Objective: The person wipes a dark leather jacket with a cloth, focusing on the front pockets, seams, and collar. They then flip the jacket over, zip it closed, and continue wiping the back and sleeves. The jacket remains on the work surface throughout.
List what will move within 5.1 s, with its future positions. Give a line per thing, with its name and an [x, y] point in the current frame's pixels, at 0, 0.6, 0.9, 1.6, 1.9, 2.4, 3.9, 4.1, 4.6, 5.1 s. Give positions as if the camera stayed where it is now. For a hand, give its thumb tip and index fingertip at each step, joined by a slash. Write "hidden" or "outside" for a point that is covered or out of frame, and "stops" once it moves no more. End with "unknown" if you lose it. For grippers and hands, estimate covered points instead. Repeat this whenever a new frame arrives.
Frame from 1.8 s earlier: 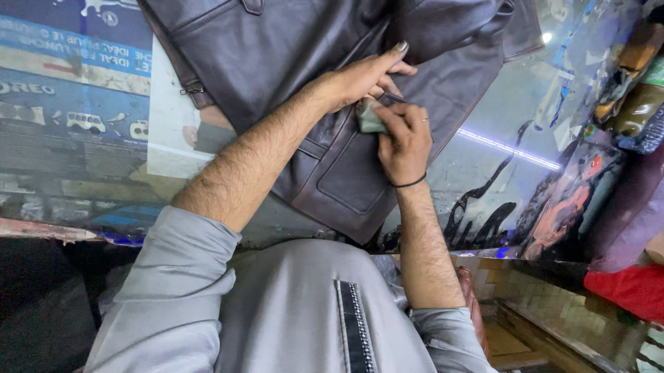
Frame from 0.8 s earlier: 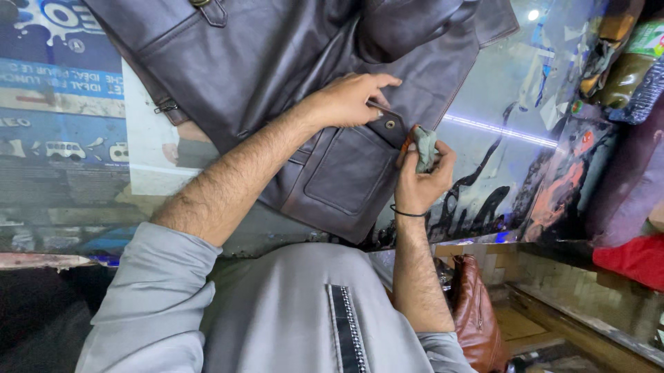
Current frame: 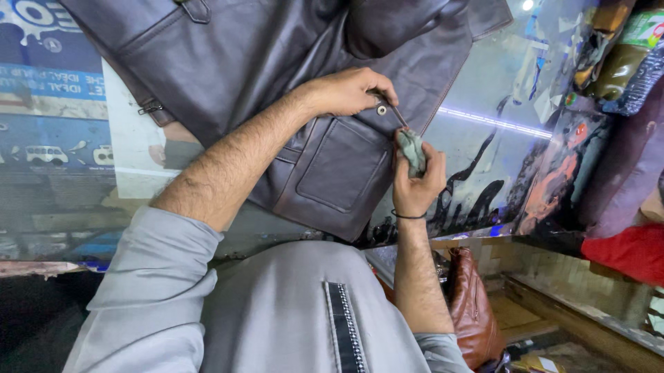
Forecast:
folded green and orange cloth: [411, 151] [368, 123] [380, 130] [393, 113] [355, 110] [379, 97] [393, 148] [346, 121] [410, 169] [403, 154]
dark leather jacket: [301, 64] [304, 52] [303, 49] [302, 44] [302, 45] [302, 47] [301, 58] [303, 57] [314, 65] [314, 65]
left hand: [383, 106]/[404, 102] [388, 94]/[405, 96] [393, 75]/[404, 93] [395, 66]/[406, 92] [396, 54]/[406, 95] [400, 56]/[412, 92] [372, 96]/[407, 80] [369, 89]/[401, 73] [353, 160]/[371, 143] [346, 176]/[367, 151]
right hand: [412, 154]/[428, 146] [382, 140]/[378, 116] [393, 145]/[387, 121] [390, 116]/[407, 103] [367, 109]/[385, 107] [379, 100]/[395, 98] [383, 146]/[396, 143] [341, 127]/[356, 121] [404, 173]/[415, 160] [401, 165]/[407, 148]

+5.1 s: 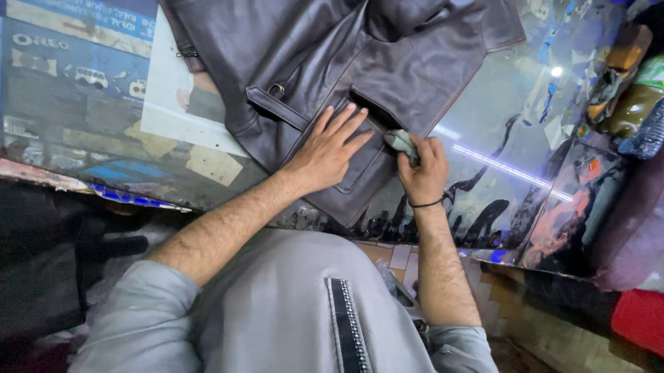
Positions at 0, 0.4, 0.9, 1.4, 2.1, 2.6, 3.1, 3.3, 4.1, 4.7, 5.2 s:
folded green and orange cloth: [402, 144] [377, 168] [394, 183] [353, 148] [301, 170] [293, 182] [300, 171] [349, 197] [330, 159] [366, 132] [313, 187]
dark leather jacket: [330, 44] [330, 44] [330, 44] [324, 45] [307, 39] [302, 42] [298, 51] [298, 51] [296, 40] stops
left hand: [343, 156]/[366, 133] [284, 200]/[280, 178] [289, 176]/[279, 160] [329, 106]/[362, 82] [323, 71]/[345, 46] [322, 88]/[342, 55] [275, 173]/[289, 128] [275, 175]/[289, 135] [347, 97]/[349, 87] [347, 91]/[349, 82] [343, 90]/[347, 81]
right hand: [399, 156]/[406, 137] [378, 181]/[382, 163] [389, 192]/[397, 177] [357, 150]/[368, 136] [318, 174]/[304, 150] [310, 195]/[303, 169] [314, 188]/[310, 164] [347, 209]/[348, 184] [329, 168]/[339, 155] [349, 140]/[358, 126] [324, 192]/[334, 179]

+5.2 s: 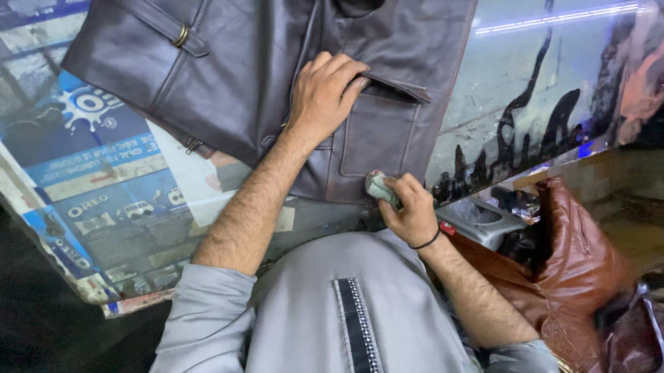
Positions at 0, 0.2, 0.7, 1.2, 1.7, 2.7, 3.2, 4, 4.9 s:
folded green and orange cloth: [380, 186] [414, 146] [359, 186] [370, 180] [345, 165] [281, 227] [335, 143] [350, 171] [304, 162]
dark leather jacket: [290, 64] [291, 66] [294, 66] [294, 66] [295, 67] [292, 67] [293, 69] [295, 68] [321, 28]
left hand: [364, 82]/[363, 70] [364, 83]/[361, 71] [306, 122]/[320, 95] [288, 176]/[283, 152] [296, 151]/[303, 139] [219, 155]/[287, 138] [241, 162]/[287, 138] [268, 148]/[291, 134] [233, 135]/[287, 130]
right hand: [392, 186]/[396, 170] [409, 153]/[416, 142] [371, 189]/[365, 170] [370, 189]/[373, 172] [344, 162]/[357, 152] [290, 235]/[282, 214] [326, 146]/[339, 134] [350, 171]/[364, 159] [314, 172]/[319, 153]

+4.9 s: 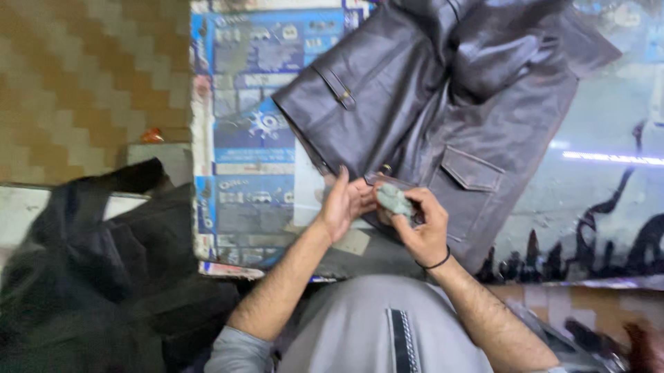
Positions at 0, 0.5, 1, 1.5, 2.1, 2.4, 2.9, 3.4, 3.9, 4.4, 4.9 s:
folded green and orange cloth: [392, 201] [429, 212] [361, 166] [401, 146] [449, 205] [452, 197] [523, 220] [533, 208] [516, 167] [465, 187] [527, 196]
dark leather jacket: [431, 114] [418, 125] [420, 113] [416, 118] [411, 131] [409, 130] [424, 118] [424, 118] [433, 108] stops
left hand: [342, 169]/[380, 179] [338, 182]/[381, 169] [331, 181]/[383, 170] [341, 182]/[384, 168] [371, 185]/[391, 177] [385, 199]/[401, 184] [406, 204]/[433, 206] [404, 207]/[411, 188] [464, 199]/[443, 192] [466, 210]/[448, 187] [484, 205]/[455, 187]
right hand: [398, 212]/[407, 197] [442, 223]/[438, 208] [379, 170]/[363, 156] [401, 156]/[398, 136] [446, 211]/[451, 195] [453, 205]/[465, 192] [529, 223]/[544, 211] [539, 211]/[549, 195] [516, 177]/[516, 157] [482, 183]/[464, 180] [534, 203]/[516, 191]

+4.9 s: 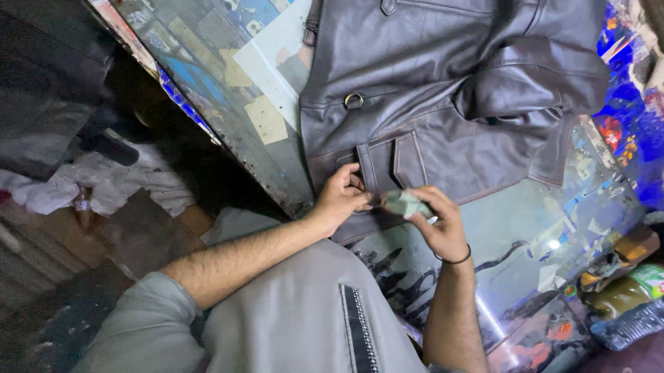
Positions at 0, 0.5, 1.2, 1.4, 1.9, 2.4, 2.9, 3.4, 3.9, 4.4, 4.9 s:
folded green and orange cloth: [406, 204] [363, 151] [393, 202] [400, 190] [399, 240] [347, 191] [345, 170] [340, 168] [332, 158] [404, 222] [395, 216]
dark leather jacket: [418, 81] [419, 75] [415, 80] [410, 78] [407, 74] [401, 91] [395, 87] [395, 89] [392, 90] [389, 93] [388, 94]
left hand: [370, 195]/[365, 167] [384, 195]/[369, 151] [362, 189]/[371, 152] [352, 153]/[374, 152] [360, 152]/[379, 146] [372, 179]/[378, 179] [376, 175]/[387, 186] [372, 172]/[394, 189] [370, 167]/[401, 185] [368, 170]/[397, 190] [367, 178]/[407, 191]
right hand: [405, 215]/[404, 192] [383, 149]/[356, 141] [408, 207]/[397, 190] [403, 197]/[411, 179] [394, 242]/[413, 234] [343, 201]/[361, 191] [342, 181]/[358, 172] [336, 179]/[352, 171] [329, 173]/[344, 163] [394, 219]/[409, 221] [390, 214]/[408, 211]

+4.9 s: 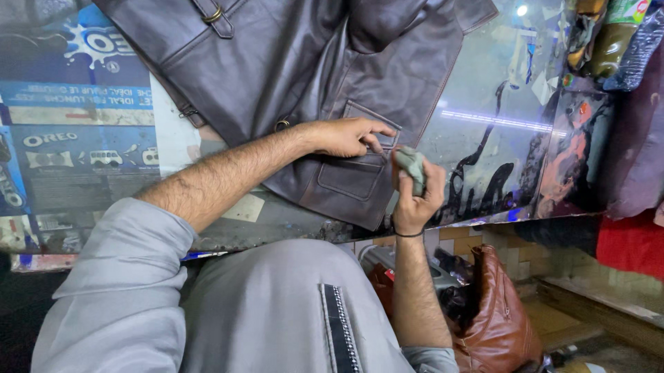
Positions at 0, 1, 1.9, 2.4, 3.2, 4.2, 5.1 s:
folded green and orange cloth: [409, 168] [427, 164] [354, 152] [379, 143] [365, 160] [439, 181] [443, 169]
dark leather jacket: [309, 73] [325, 70] [324, 52] [324, 56] [329, 61] [320, 70] [323, 66]
left hand: [360, 154]/[397, 133] [359, 179]/[359, 172] [367, 174]/[358, 139] [359, 177]/[356, 139] [336, 148]/[360, 137] [318, 177]/[305, 146] [303, 194]/[250, 180]
right hand: [404, 169]/[415, 156] [424, 169]/[434, 151] [370, 161]/[360, 142] [391, 152]/[391, 131] [367, 161]/[378, 149] [443, 183]/[446, 173] [447, 171]/[453, 160]

